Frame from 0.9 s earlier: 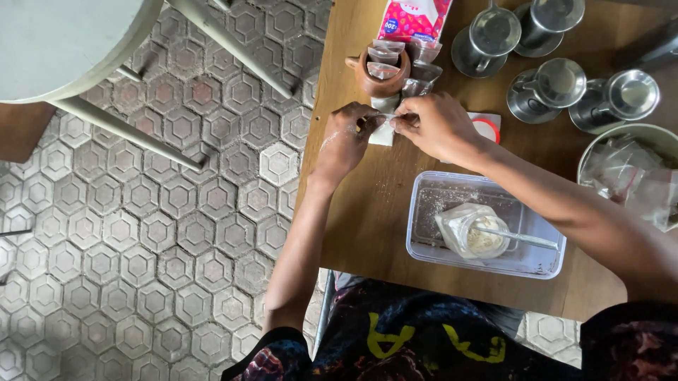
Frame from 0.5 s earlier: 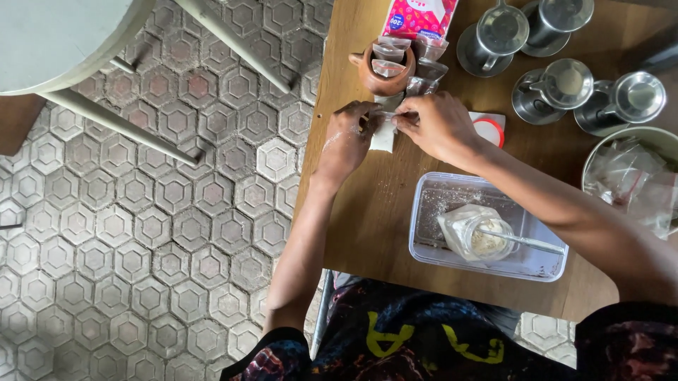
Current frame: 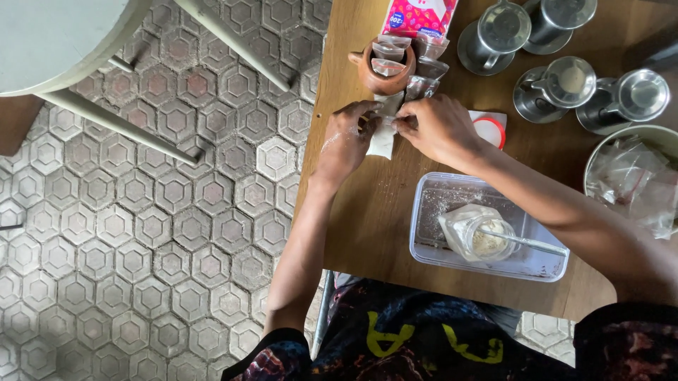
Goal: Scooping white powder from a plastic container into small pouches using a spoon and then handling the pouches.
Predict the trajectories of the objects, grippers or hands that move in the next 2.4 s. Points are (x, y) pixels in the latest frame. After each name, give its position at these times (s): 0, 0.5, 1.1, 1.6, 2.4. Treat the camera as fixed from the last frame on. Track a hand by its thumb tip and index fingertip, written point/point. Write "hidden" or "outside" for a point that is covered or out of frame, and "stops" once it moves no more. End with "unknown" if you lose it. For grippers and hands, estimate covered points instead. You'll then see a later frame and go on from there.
small pouch of white powder: (381, 139) (387, 122) (402, 139) stops
left hand: (379, 120)/(382, 107) (402, 115)/(404, 92) (616, 181)/(636, 166) (584, 183)/(604, 173) (630, 187)/(660, 146)
right hand: (398, 124)/(399, 118) (478, 108)/(471, 96) (667, 185)/(671, 174) (651, 203)/(666, 199) outside

